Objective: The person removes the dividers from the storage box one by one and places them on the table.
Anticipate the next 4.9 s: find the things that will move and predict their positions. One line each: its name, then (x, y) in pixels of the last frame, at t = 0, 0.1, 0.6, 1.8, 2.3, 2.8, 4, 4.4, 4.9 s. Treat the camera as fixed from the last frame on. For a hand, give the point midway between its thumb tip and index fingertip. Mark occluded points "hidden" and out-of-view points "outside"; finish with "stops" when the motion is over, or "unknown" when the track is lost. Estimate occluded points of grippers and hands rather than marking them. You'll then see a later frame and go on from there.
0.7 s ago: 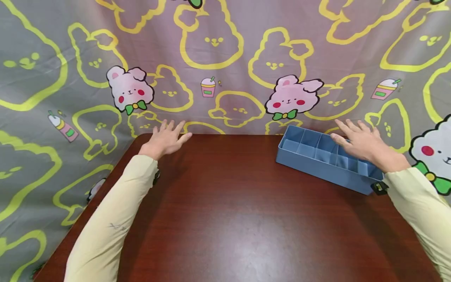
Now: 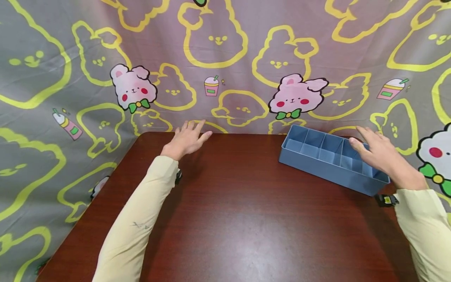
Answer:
left hand: (207, 126) (211, 127) (227, 130) (262, 141) (276, 142) (281, 141) stops
right hand: (355, 132) (356, 133) (361, 142) (377, 157) (383, 158) (389, 162) (385, 161) stops

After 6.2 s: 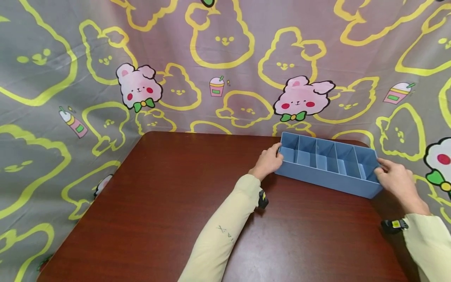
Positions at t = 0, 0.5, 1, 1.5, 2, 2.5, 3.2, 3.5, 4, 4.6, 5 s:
blue compartment storage box: (328, 164) (322, 162) (320, 162) (316, 161) (309, 160) (305, 159) (299, 157) (296, 156) (292, 155) (288, 156) (285, 155)
left hand: (281, 148) (276, 148) (274, 148) (270, 147) (265, 147) (261, 147) (255, 146) (252, 146) (249, 146) (245, 146) (242, 146)
right hand: (381, 162) (372, 158) (370, 157) (364, 155) (357, 153) (353, 152) (345, 151) (342, 150) (338, 149) (332, 148) (329, 147)

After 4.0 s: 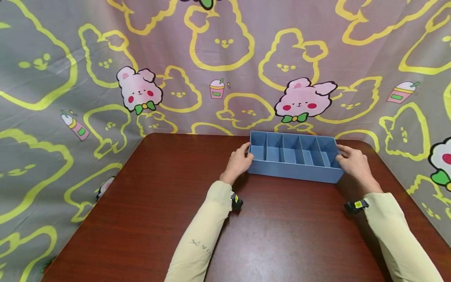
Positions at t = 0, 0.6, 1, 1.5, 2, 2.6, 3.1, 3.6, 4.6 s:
blue compartment storage box: (294, 157) (289, 157) (287, 156) (283, 156) (279, 156) (276, 155) (273, 155) (270, 155) (267, 155)
left hand: (250, 148) (246, 148) (243, 148) (240, 148) (237, 148) (233, 148) (231, 149) (228, 149) (224, 150)
right hand: (340, 150) (334, 149) (331, 148) (327, 148) (323, 147) (319, 147) (316, 146) (313, 146) (309, 147)

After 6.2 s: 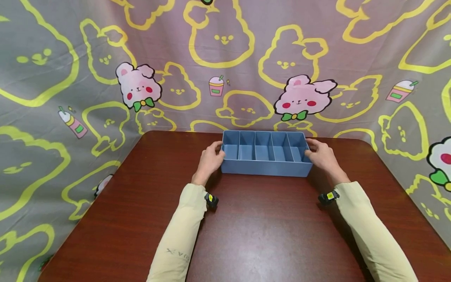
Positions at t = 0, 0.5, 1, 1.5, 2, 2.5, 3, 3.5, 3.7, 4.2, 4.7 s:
left hand: (222, 147) (223, 141) (228, 138) (237, 137) (242, 137) (242, 138) (241, 143) (240, 146) (240, 145) (240, 142) (240, 140)

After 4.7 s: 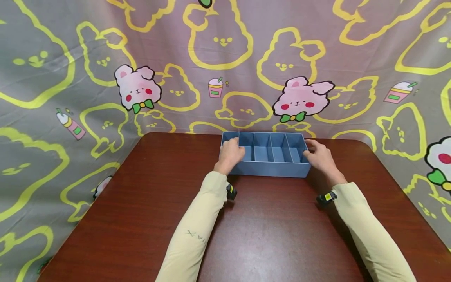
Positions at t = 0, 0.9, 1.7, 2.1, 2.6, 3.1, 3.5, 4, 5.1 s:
flat blue divider: (238, 144) (238, 139) (238, 131) (245, 136) (254, 139) (264, 150) (270, 158) (271, 166) (276, 179)
left hand: (239, 142) (238, 135) (237, 129) (241, 129) (250, 132) (261, 144) (265, 151) (267, 157) (277, 171)

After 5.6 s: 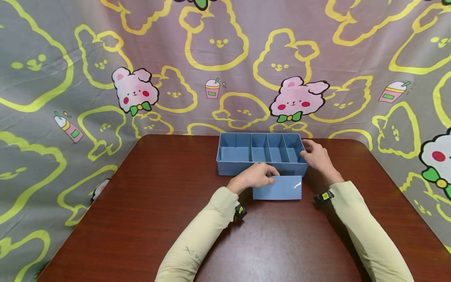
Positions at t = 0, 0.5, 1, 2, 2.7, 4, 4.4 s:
flat blue divider: (277, 187) (278, 191) (280, 195) (282, 201) stops
left hand: (277, 179) (278, 182) (279, 186) (282, 197) (281, 197) (279, 172) (273, 159)

